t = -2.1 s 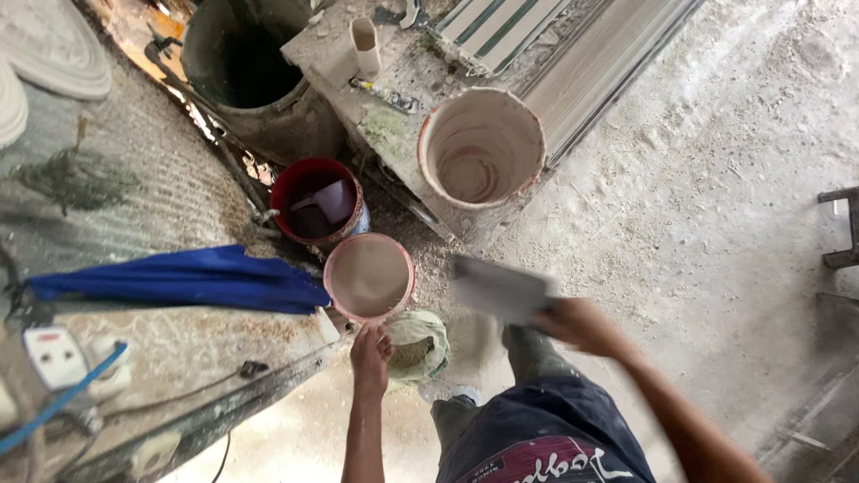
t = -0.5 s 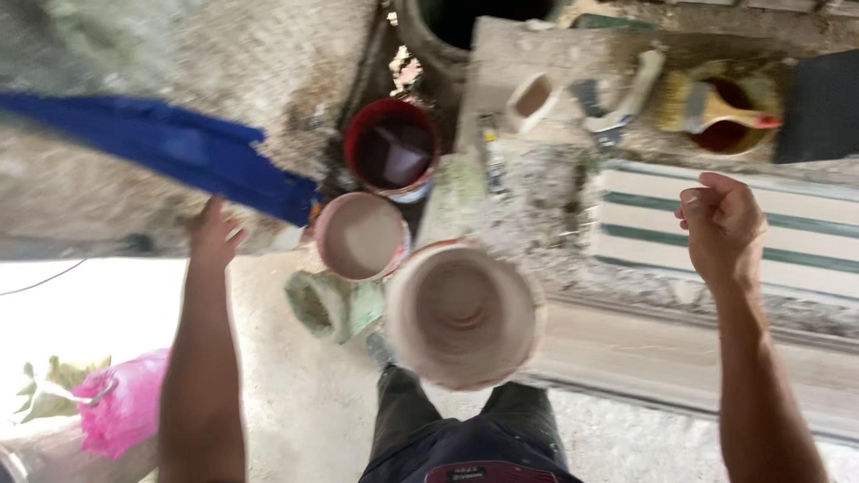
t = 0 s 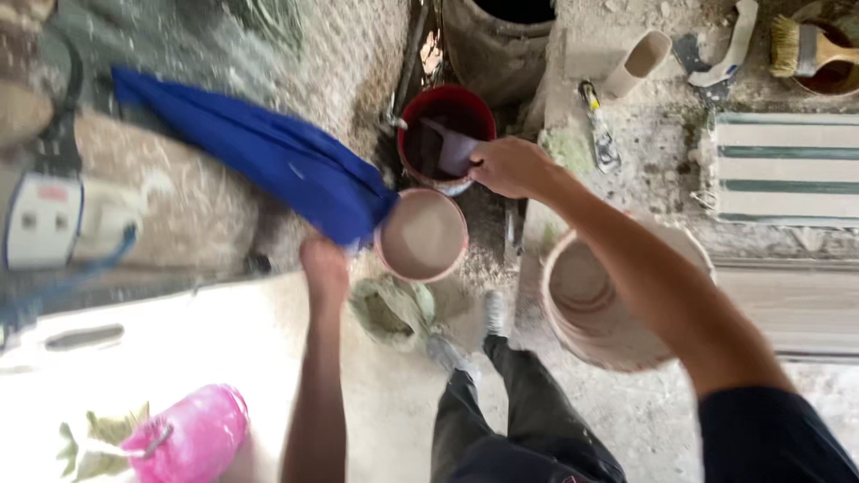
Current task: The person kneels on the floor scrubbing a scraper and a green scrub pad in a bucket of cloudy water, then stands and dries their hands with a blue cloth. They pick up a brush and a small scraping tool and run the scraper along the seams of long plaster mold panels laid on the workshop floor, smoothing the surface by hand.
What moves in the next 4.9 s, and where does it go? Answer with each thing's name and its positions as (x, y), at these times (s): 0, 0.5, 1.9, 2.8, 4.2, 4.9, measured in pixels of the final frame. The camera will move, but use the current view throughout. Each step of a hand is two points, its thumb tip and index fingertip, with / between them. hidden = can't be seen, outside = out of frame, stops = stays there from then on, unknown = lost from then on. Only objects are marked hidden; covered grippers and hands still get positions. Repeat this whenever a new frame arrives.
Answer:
blue cloth: (268, 154) (286, 233) (331, 163) (306, 185) (324, 171) (288, 176)
left hand: (312, 231)/(335, 222) (377, 277)/(385, 271) (372, 204)/(406, 190) (374, 277)/(388, 274) (307, 250)/(363, 234) (389, 252)/(388, 224)
right hand: (470, 170)/(475, 161) (379, 115)/(381, 112) (370, 191)/(368, 176) (399, 192)/(395, 196) (387, 201)/(354, 217) (350, 276)/(405, 238)

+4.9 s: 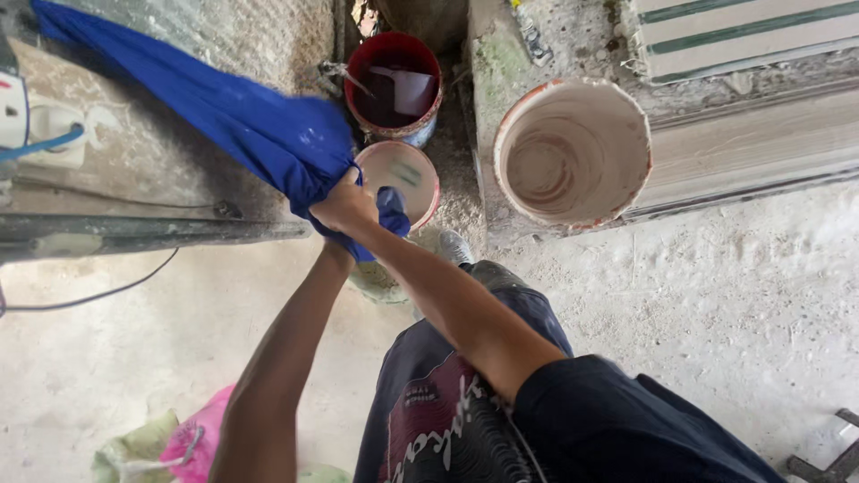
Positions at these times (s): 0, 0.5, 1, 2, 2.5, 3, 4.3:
blue cloth: (228, 121) (215, 116) (205, 135) (263, 139) stops
plaster-coated red bucket: (572, 153) (572, 153) (572, 153) (559, 161) (516, 149) (507, 13) (525, 2)
putty knife with yellow and black handle: (529, 30) (529, 30) (529, 30) (529, 30) (529, 30) (599, 56) (583, 162)
left hand: (350, 184)/(341, 156) (272, 176)/(307, 147) (339, 233)/(352, 220) (552, 226)/(518, 221) (502, 248)/(485, 236) (485, 104)/(483, 102) (591, 184)/(570, 155)
right hand: (314, 208)/(361, 166) (298, 206)/(318, 150) (321, 206)/(345, 202) (732, 108)/(724, 112) outside (585, 48)/(584, 47) (594, 145)/(593, 158)

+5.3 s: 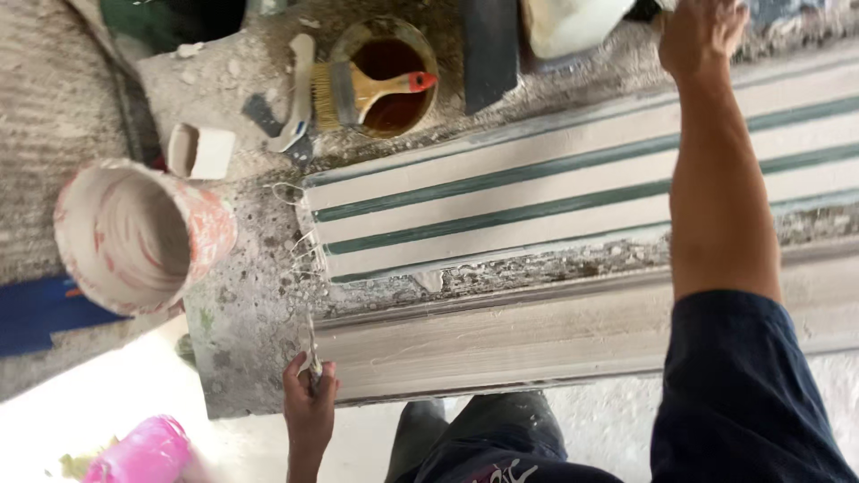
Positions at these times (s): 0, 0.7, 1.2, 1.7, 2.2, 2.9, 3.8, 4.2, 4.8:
putty knife with yellow and black handle: (313, 356) (285, 372) (311, 362) (291, 377) (300, 386) (293, 365) (306, 372) (305, 371) (303, 386)
small dark-bristled brush with wooden handle: hidden (366, 332) (302, 378) (270, 377) (254, 364) (269, 379) (284, 367) (288, 391) (270, 367)
left hand: (331, 371)/(308, 357) (275, 376)/(285, 368) (314, 364)/(323, 379) (295, 372)/(310, 383) (298, 368)/(312, 382) (297, 367)/(316, 377) (307, 374)/(327, 392) (305, 375)/(326, 381) (300, 379)/(320, 384)

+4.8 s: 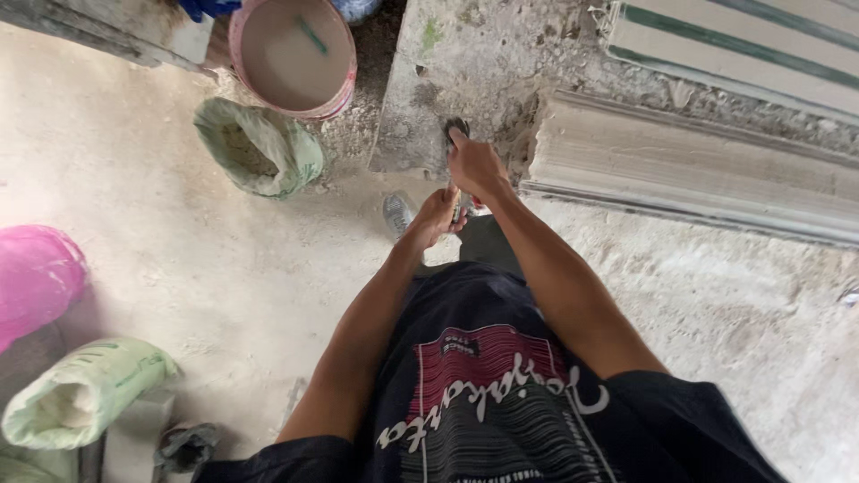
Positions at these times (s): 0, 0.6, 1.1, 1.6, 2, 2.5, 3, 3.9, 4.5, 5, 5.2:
putty knife with yellow and black handle: (456, 185) (451, 182) (439, 169) (416, 181) (412, 191) (413, 193) (421, 192) (420, 191) (420, 197) (424, 195) (425, 192)
small dark-bristled brush with wooden handle: (459, 141) (462, 147) (463, 122) (447, 175) (423, 174) (445, 172) (461, 153) (453, 162) (453, 168) (440, 188) (442, 176)
left hand: (461, 175)/(469, 191) (457, 175)/(466, 194) (442, 175)/(441, 189) (410, 185)/(407, 197) (407, 193)/(402, 204) (408, 206)/(404, 222) (415, 210)/(404, 207) (415, 218)/(396, 205) (426, 215)/(405, 214) (429, 218)/(421, 227) (431, 217)/(422, 225)
right hand: (448, 162)/(449, 147) (450, 155)/(452, 128) (450, 139)/(461, 111) (433, 187)/(431, 198) (431, 178)/(442, 195) (439, 188)/(449, 189) (450, 173)/(462, 176) (446, 178)/(458, 179) (444, 189)/(459, 192) (442, 196)/(454, 192) (448, 189)/(458, 191)

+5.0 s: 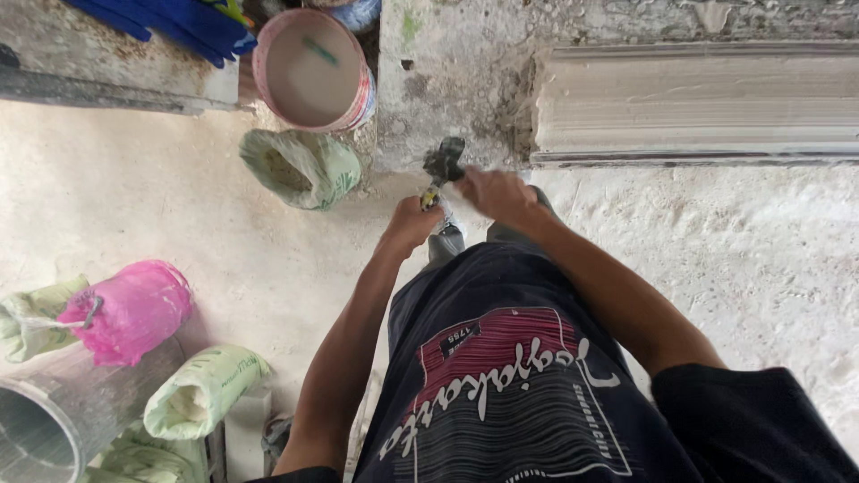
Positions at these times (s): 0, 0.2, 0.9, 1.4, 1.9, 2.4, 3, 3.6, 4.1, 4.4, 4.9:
putty knife with yellow and black handle: (438, 182) (437, 179) (426, 184) (405, 176) (335, 197) (338, 199) (332, 180) (441, 125) (628, 50) (678, 54) (668, 111)
small dark-bristled brush with wooden handle: (454, 172) (452, 159) (449, 178) (449, 130) (404, 133) (415, 118) (373, 118) (533, 152) outside outside hidden
left hand: (446, 205)/(441, 215) (447, 203)/(438, 212) (432, 189)/(418, 204) (404, 195)/(398, 205) (348, 208)/(347, 220) (350, 207)/(351, 221) (350, 197)/(348, 206) (437, 158)/(437, 174) (624, 83)/(615, 102) (678, 92)/(669, 96) (677, 153)/(666, 145)
right hand: (456, 180)/(470, 174) (459, 172)/(472, 171) (457, 181)/(474, 181) (446, 148)/(459, 136) (421, 143)/(427, 140) (411, 118)/(440, 130) (392, 143)/(400, 132) (548, 187)/(554, 171) outside outside (676, 99)/(663, 102)

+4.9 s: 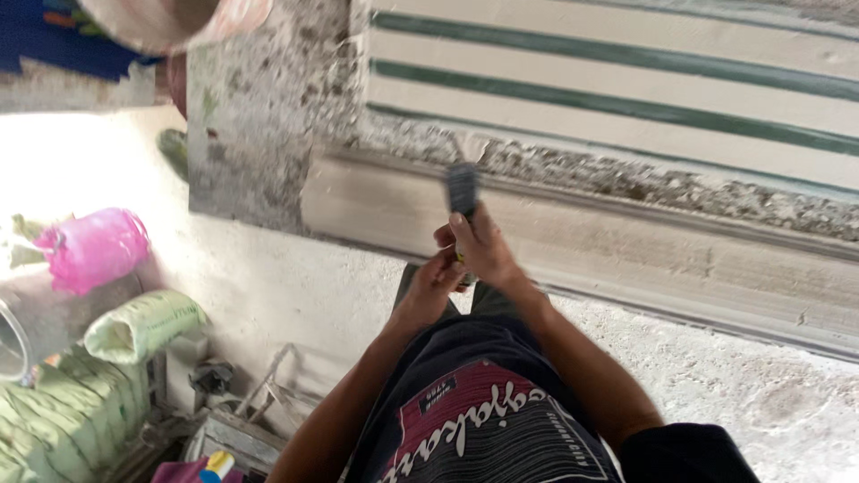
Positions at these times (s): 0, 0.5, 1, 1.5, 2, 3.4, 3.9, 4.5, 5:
putty knife with yellow and black handle: (462, 221) (414, 250) hidden hidden hidden hidden (392, 237) (327, 235) (388, 338)
left hand: (457, 263)/(465, 249) (412, 271)/(398, 241) (361, 240)/(327, 212) (364, 240)/(353, 212) (391, 245)/(373, 215) (329, 268)/(346, 257) (313, 300)/(325, 288) (296, 226)/(298, 210) (362, 266)/(390, 209)
right hand: (460, 216)/(460, 212) (408, 263)/(414, 245) (378, 242)/(380, 225) (402, 237)/(401, 221) (373, 233)/(397, 228) (387, 248)/(396, 236) (384, 242)/(399, 237) (325, 247)/(338, 241) (410, 300)/(429, 288)

